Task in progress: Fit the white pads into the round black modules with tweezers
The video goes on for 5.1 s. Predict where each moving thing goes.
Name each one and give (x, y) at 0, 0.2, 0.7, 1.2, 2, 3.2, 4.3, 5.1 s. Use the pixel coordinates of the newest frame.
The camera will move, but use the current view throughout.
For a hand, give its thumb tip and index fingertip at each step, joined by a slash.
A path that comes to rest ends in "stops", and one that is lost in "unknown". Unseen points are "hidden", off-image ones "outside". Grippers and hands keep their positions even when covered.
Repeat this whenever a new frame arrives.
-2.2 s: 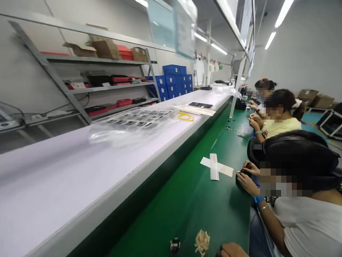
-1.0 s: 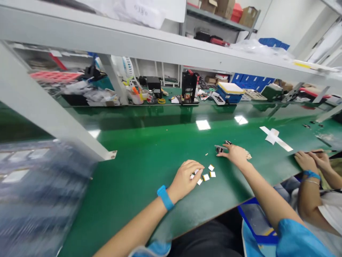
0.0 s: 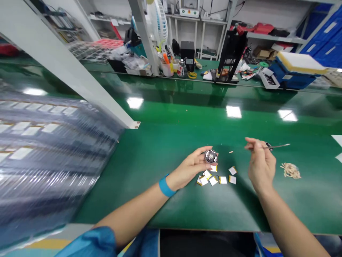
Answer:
metal tweezers: (274, 147) (258, 148) (238, 167) (236, 172) (233, 175) (251, 145) (231, 153) (224, 147)
round black module: (211, 156) (209, 158) (207, 160) (208, 160) (207, 161) (206, 158) (205, 160) (207, 165)
left hand: (213, 165)/(213, 148) (213, 165)/(210, 150) (211, 166)/(204, 154) (211, 166)/(205, 156) (210, 167)/(204, 156) (211, 167)/(206, 152) (211, 168)/(207, 153) (209, 164)/(211, 158)
right hand: (258, 144)/(245, 142) (258, 141)/(244, 146) (217, 163)/(219, 163) (217, 164)/(215, 165) (214, 167)/(213, 167) (236, 146)/(239, 145) (214, 158)/(216, 158) (217, 154)/(213, 149)

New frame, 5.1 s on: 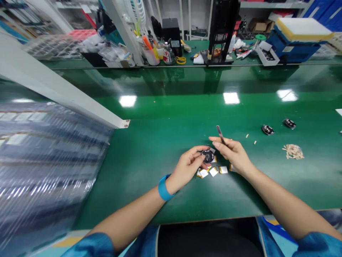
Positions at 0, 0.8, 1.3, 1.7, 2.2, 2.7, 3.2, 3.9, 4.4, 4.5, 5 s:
metal tweezers: (221, 136) (213, 157) (210, 155) (209, 155) (222, 148) (224, 142) (224, 139) (225, 137) (230, 137) (230, 135) (219, 145)
round black module: (207, 156) (205, 159) (205, 159) (205, 160) (198, 151) (200, 153) (202, 155) (203, 157) (203, 157) (203, 156) (207, 161)
white pad with yellow edge: (212, 159) (212, 159) (212, 159) (212, 159) (212, 159) (217, 149) (216, 145) (222, 143) (224, 143) (223, 142) (210, 157)
left hand: (207, 155)/(209, 149) (202, 159)/(207, 154) (203, 156)/(206, 153) (204, 157)/(206, 154) (197, 149)/(199, 146) (199, 151)/(201, 148) (200, 153)/(203, 149) (201, 154)/(204, 151) (201, 156)/(204, 152) (201, 155)/(204, 152) (206, 159)/(208, 156)
right hand: (215, 144)/(210, 140) (207, 158)/(202, 155) (208, 157)/(205, 157) (208, 157)/(204, 158) (217, 156)/(216, 153) (216, 153)/(223, 151) (222, 146)/(218, 146) (222, 141)/(223, 133) (224, 141)/(227, 142) (225, 140)/(226, 142) (213, 153)/(214, 153)

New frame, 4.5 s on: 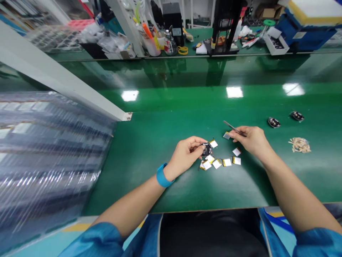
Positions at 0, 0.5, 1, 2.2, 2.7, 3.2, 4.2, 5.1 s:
metal tweezers: (234, 128) (223, 137) (217, 144) (220, 132) (224, 127) (271, 111) (217, 144) (213, 145)
round black module: (206, 149) (209, 154) (209, 153) (196, 136) (205, 101) (193, 101) stops
round black module: (274, 122) (274, 122) (274, 122) (274, 122) (274, 122) (271, 119) (218, 148) (215, 149)
white pad with yellow edge: (227, 135) (213, 149) (209, 153) (195, 135) (205, 100) (193, 100) stops
left hand: (204, 147)/(207, 144) (209, 151)/(211, 148) (209, 150)/(211, 147) (201, 136)/(195, 130) (207, 100)/(203, 93) (201, 97)/(196, 86) (216, 148)/(219, 139) (214, 154)/(214, 162)
right hand: (228, 133)/(230, 135) (217, 145)/(218, 145) (211, 148)/(211, 150) (217, 134)/(216, 139) (224, 129)/(226, 130) (261, 122)/(271, 120) (214, 154)/(213, 146) (216, 148)/(213, 148)

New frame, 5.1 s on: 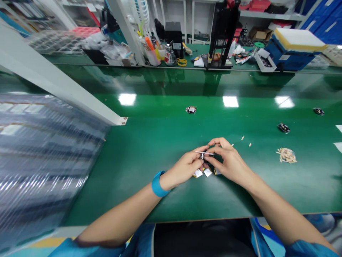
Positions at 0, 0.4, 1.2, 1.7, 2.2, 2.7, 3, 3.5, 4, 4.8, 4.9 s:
metal tweezers: (205, 153) (207, 149) (243, 132) (229, 138) (229, 138) (228, 138) (228, 138) (219, 145) (214, 153) (208, 153) (208, 154)
left hand: (205, 162)/(205, 170) (205, 162)/(211, 151) (203, 155)/(208, 148) (204, 155)/(207, 148) (206, 157)/(208, 149) (205, 157)/(207, 149) (205, 158)/(206, 150) (207, 159)/(209, 153) (202, 157)/(206, 152) stops
right hand: (207, 156)/(205, 156) (210, 153)/(209, 157) (237, 133)/(240, 136) (225, 140)/(227, 142) (224, 139)/(226, 142) (224, 139)/(226, 143) (223, 139)/(226, 143) (209, 150)/(207, 147) (207, 155)/(203, 154) (208, 157)/(204, 157) (208, 157)/(203, 157)

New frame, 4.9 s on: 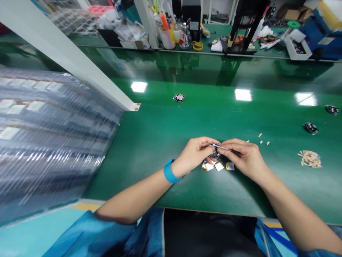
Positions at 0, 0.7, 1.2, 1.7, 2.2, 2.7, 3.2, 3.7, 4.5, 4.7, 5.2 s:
metal tweezers: (222, 148) (221, 142) (222, 145) (225, 147) (244, 133) (235, 139) (229, 143) (225, 142) (319, 125) (316, 125) (230, 133)
round black module: (214, 153) (206, 138) (209, 140) (210, 142) (214, 147) (218, 154) (217, 153) (215, 152) (188, 106) (184, 98) (184, 98)
round black module: (310, 128) (310, 128) (310, 128) (310, 128) (310, 128) (310, 128) (310, 128) (310, 128) (317, 129) (314, 130) (236, 142)
white pad with yellow edge: hidden (217, 147) (222, 150) (227, 152) (232, 142) (221, 149) (217, 153) (216, 151) hidden hidden hidden
left hand: (215, 149)/(221, 145) (206, 136)/(210, 132) (207, 138)/(212, 135) (208, 139)/(213, 135) (211, 144)/(216, 141) (218, 151)/(223, 147) (217, 149)/(223, 145) (219, 153)/(221, 145) unknown
right hand: (221, 151)/(216, 150) (220, 146)/(220, 146) (224, 151)/(223, 150) (228, 154)/(227, 150) (234, 140)/(230, 138) (227, 149)/(225, 148) (221, 150)/(221, 151) (218, 150)/(220, 151) (298, 125)/(314, 131) (298, 125)/(310, 130) (221, 144)/(230, 133)

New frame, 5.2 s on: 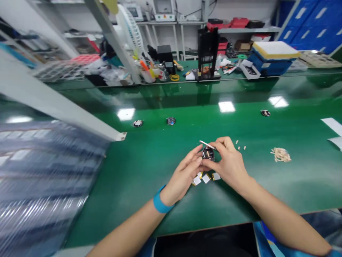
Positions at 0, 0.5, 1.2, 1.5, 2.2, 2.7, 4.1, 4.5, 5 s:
metal tweezers: (208, 145) (204, 160) (225, 138) (231, 135) (205, 157) (204, 157) (210, 150) (212, 151) (209, 152)
round black module: (208, 153) (193, 158) (196, 159) (199, 163) (195, 166) (193, 166) (181, 159) (184, 160) (185, 161)
left hand: (203, 157)/(203, 147) (201, 167)/(201, 151) (201, 165)/(200, 152) (203, 167)/(205, 157) (196, 166)/(204, 162) (197, 162)/(202, 159) (185, 157)/(190, 153) (187, 159)/(192, 155) (188, 159)/(193, 156)
right hand: (202, 157)/(208, 145) (204, 160)/(200, 160) (225, 143)/(224, 144) (227, 141)/(224, 139) (203, 164)/(203, 166) (202, 163)/(203, 166) (212, 155)/(206, 155) (212, 156)/(209, 154) (206, 161)/(209, 157)

